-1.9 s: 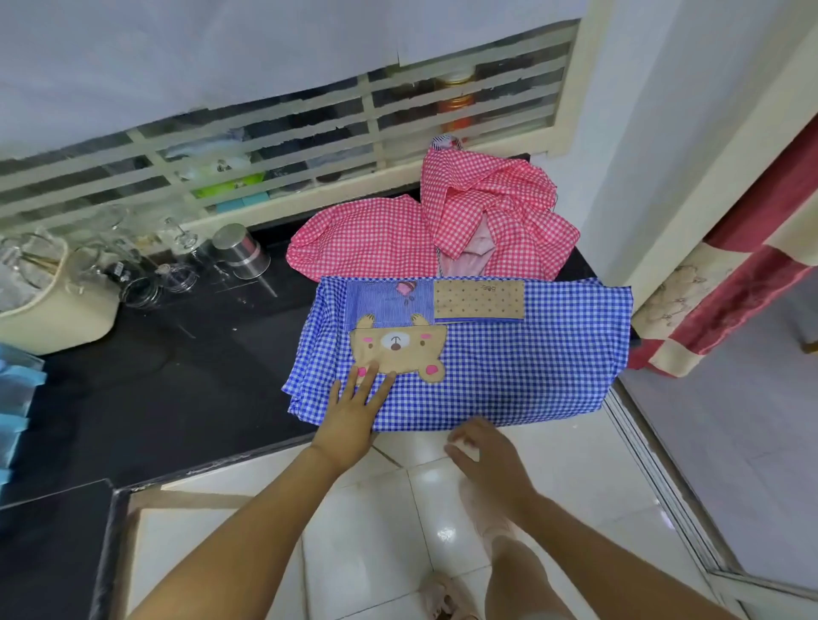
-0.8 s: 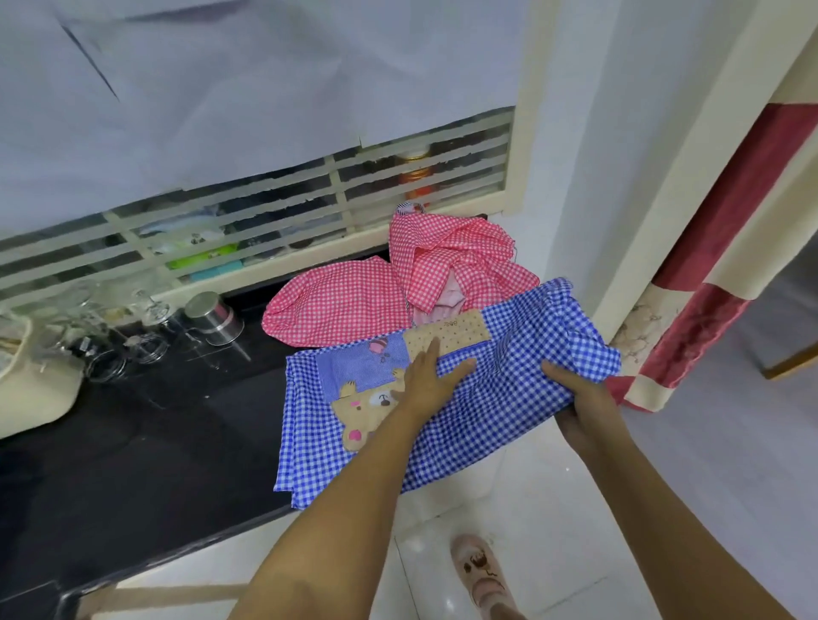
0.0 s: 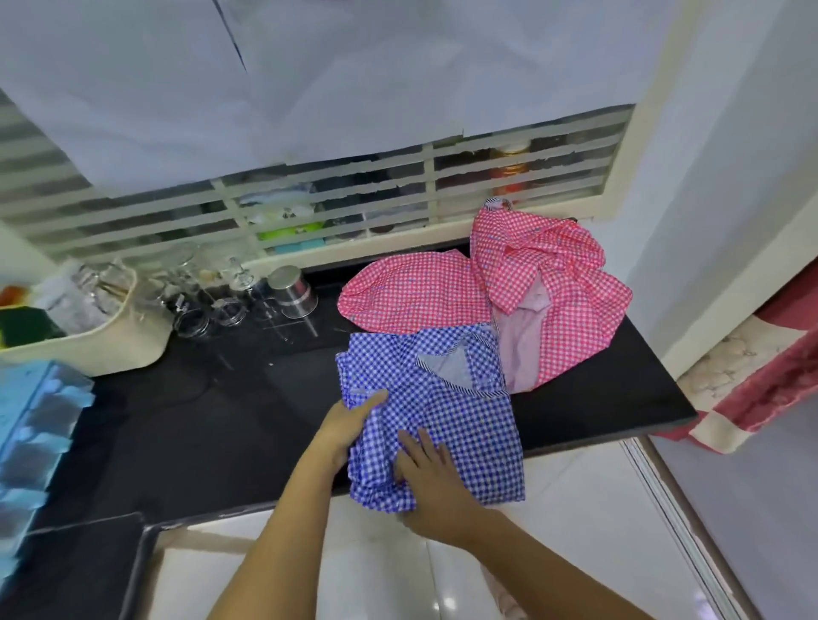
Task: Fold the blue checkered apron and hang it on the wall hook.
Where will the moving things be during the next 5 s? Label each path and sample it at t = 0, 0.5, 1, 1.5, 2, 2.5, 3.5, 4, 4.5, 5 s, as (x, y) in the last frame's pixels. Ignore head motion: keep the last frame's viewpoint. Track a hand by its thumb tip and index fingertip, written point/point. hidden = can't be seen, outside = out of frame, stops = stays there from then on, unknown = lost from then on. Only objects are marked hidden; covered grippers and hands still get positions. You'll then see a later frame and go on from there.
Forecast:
blue checkered apron: (429, 415) (434, 410) (445, 405) (428, 414) (403, 423) (405, 423) (408, 404) (362, 384) (349, 384) (376, 380)
left hand: (390, 387)/(388, 398) (413, 423)/(369, 375) (412, 389)/(395, 354) (412, 416)/(376, 391) (387, 420)/(355, 399) (391, 418)/(357, 396) (434, 452)/(422, 429) (391, 399)/(383, 382) (464, 366)/(460, 355) (423, 272)/(439, 276)
right hand: (392, 505)/(394, 458) (454, 453)/(458, 395) (497, 399)/(528, 367) (489, 366)/(481, 369) (537, 314)/(525, 318) (473, 346)/(480, 360) (506, 500)/(448, 438) (461, 399)/(439, 370) (480, 327)/(462, 312) (482, 327)/(477, 323)

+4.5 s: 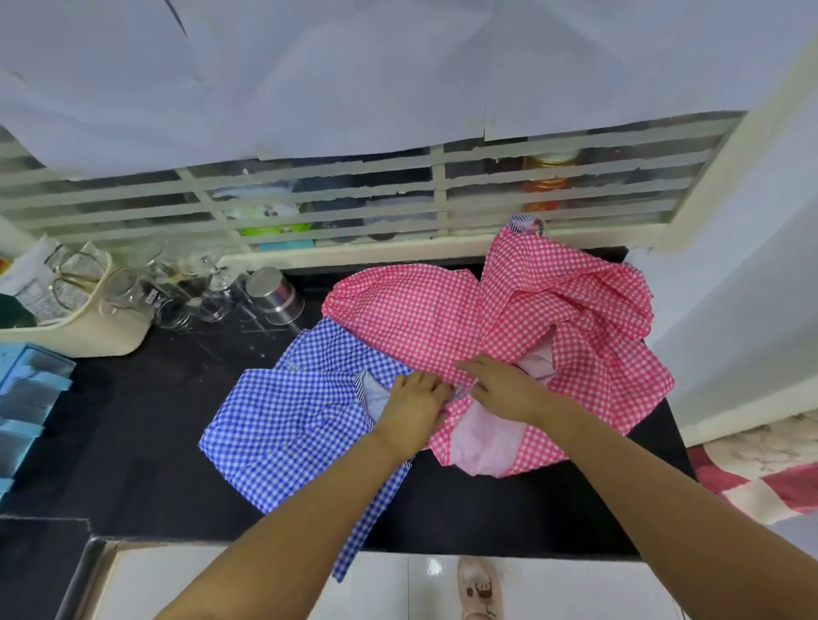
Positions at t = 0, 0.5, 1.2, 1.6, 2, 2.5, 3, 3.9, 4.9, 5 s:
blue checkered apron: (307, 428) (332, 435) (325, 426) (314, 409) (313, 410) (332, 423) stops
left hand: (444, 425)/(442, 411) (408, 312)/(425, 321) (437, 335)/(440, 351) (454, 361)/(467, 366) (472, 350)/(460, 362) (451, 326)/(456, 336) (426, 344)/(426, 340) (433, 311)/(431, 317) (440, 315)/(447, 309) (438, 327)/(444, 323)
right hand: (473, 379)/(457, 354) (477, 377)/(473, 370) (468, 353)/(462, 356) (474, 349)/(466, 338) (482, 339)/(461, 320) (462, 340)/(458, 332) (439, 342)/(429, 349) (440, 347)/(432, 345) (456, 309)/(446, 307) (450, 309)/(431, 320)

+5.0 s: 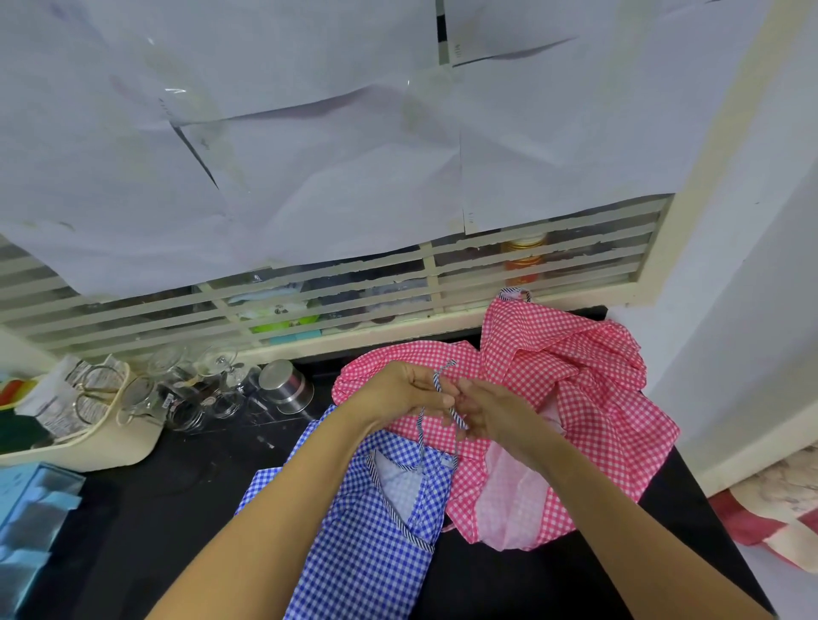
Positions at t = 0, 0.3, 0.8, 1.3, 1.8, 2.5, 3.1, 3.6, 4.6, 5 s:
left hand: (448, 403)/(453, 398) (447, 403)/(429, 407) (427, 376)/(438, 379) (432, 399)/(440, 407) (456, 403)/(454, 404) (446, 398)/(450, 387) (444, 404)/(451, 398) (448, 393)/(450, 390) (449, 398)/(446, 397) (453, 399)/(452, 397)
right hand: (456, 384)/(441, 397) (442, 391)/(429, 420) (445, 394)/(437, 390) (438, 400)/(435, 401) (448, 389)/(445, 388) (458, 386)/(456, 382) (445, 405)/(439, 408) (446, 399)/(442, 413) (453, 407)/(447, 404) (455, 406)/(450, 405)

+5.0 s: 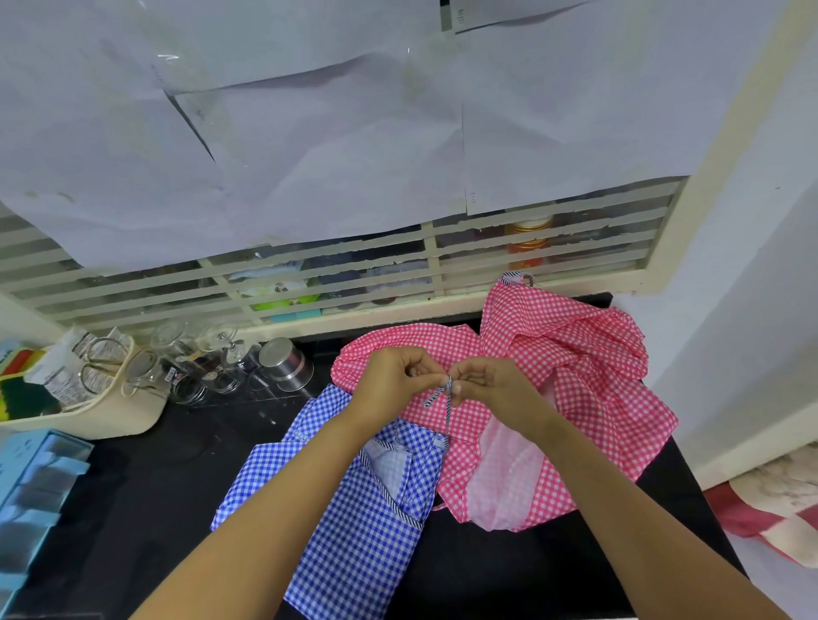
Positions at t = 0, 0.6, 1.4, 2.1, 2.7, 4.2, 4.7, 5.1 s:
left hand: (447, 381)/(446, 379) (440, 360)/(428, 366) (472, 374)/(464, 384) (290, 483)/(247, 473) (303, 556)/(295, 561) (351, 496)/(335, 438) (341, 481)/(350, 476) (339, 476)/(355, 489)
right hand: (449, 388)/(443, 387) (450, 403)/(450, 403) (470, 395)/(468, 394) (462, 412)/(470, 406) outside/(353, 562) (394, 445)/(427, 453) (379, 488)/(338, 443) (363, 512)/(349, 478)

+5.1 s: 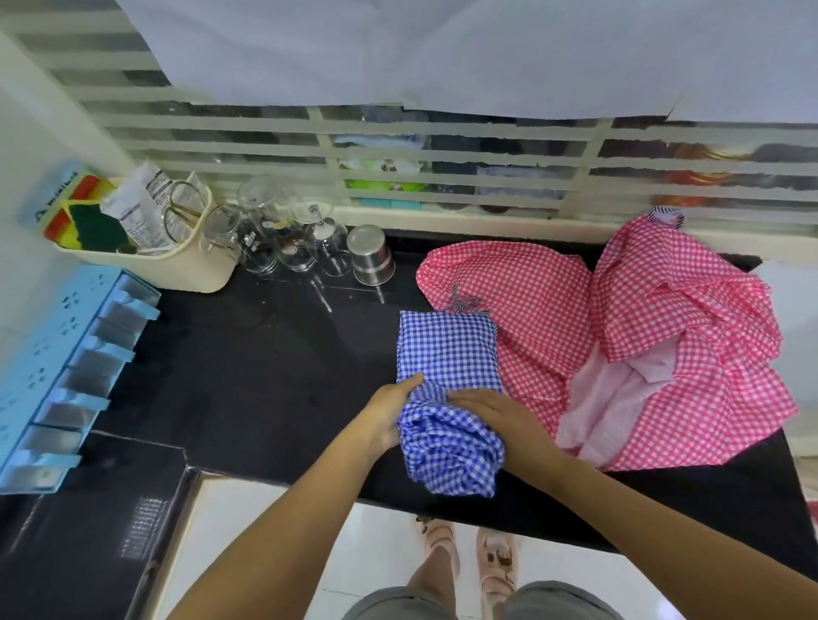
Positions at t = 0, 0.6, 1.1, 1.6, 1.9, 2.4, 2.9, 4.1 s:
blue checkered apron: (449, 399) (459, 418) (456, 393) (457, 386) (454, 379) (454, 361) (455, 352) (531, 290)
left hand: (425, 383)/(436, 398) (430, 481)/(443, 417) (465, 447)/(445, 425) (434, 405)/(441, 365) (461, 468)/(457, 412) (469, 393)/(448, 386) (451, 390)/(445, 348) (546, 263)/(556, 279)
right hand: (458, 424)/(447, 390) (487, 464)/(475, 437) (477, 414)/(481, 414) (474, 396)/(491, 394) (470, 395)/(500, 404) (476, 390)/(475, 371) (485, 329)/(493, 342) (528, 236)/(550, 224)

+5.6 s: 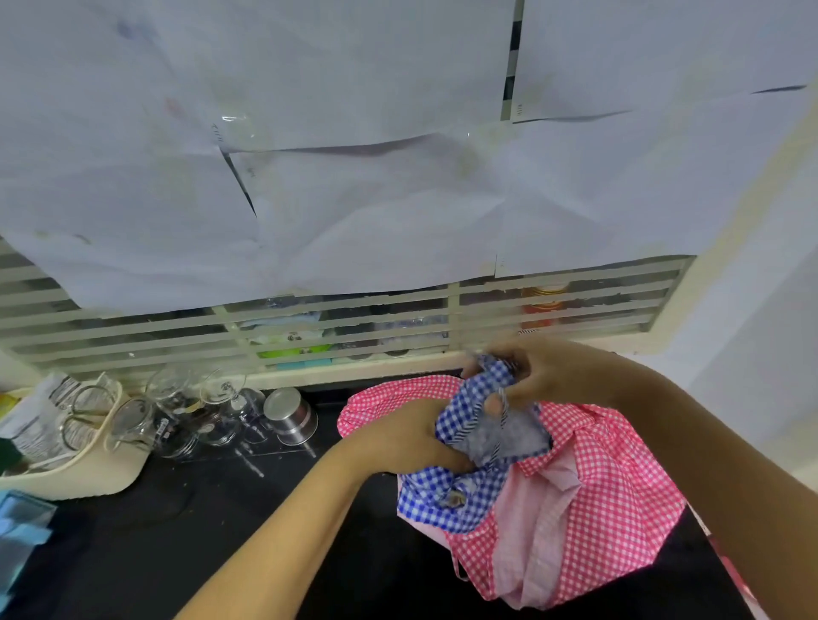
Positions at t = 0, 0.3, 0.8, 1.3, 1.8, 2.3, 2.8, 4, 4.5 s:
blue checkered apron: (470, 454) (459, 461) (443, 362) (485, 380) (467, 367) (446, 408) (443, 422) (467, 442) (476, 429)
left hand: (470, 462)/(483, 436) (461, 438)/(466, 408) (453, 363)/(452, 356) (470, 382)/(476, 372) (498, 356)/(464, 290) (440, 316)/(426, 360) (444, 348)/(430, 362) (463, 389)/(446, 403) (464, 367)/(458, 382)
right hand: (476, 410)/(460, 381) (439, 397)/(432, 395) (440, 356)/(460, 285) (498, 380)/(496, 370) (461, 359)/(469, 338) (434, 377)/(435, 341) (437, 372)/(440, 351) (450, 386)/(463, 379) (454, 368)/(462, 357)

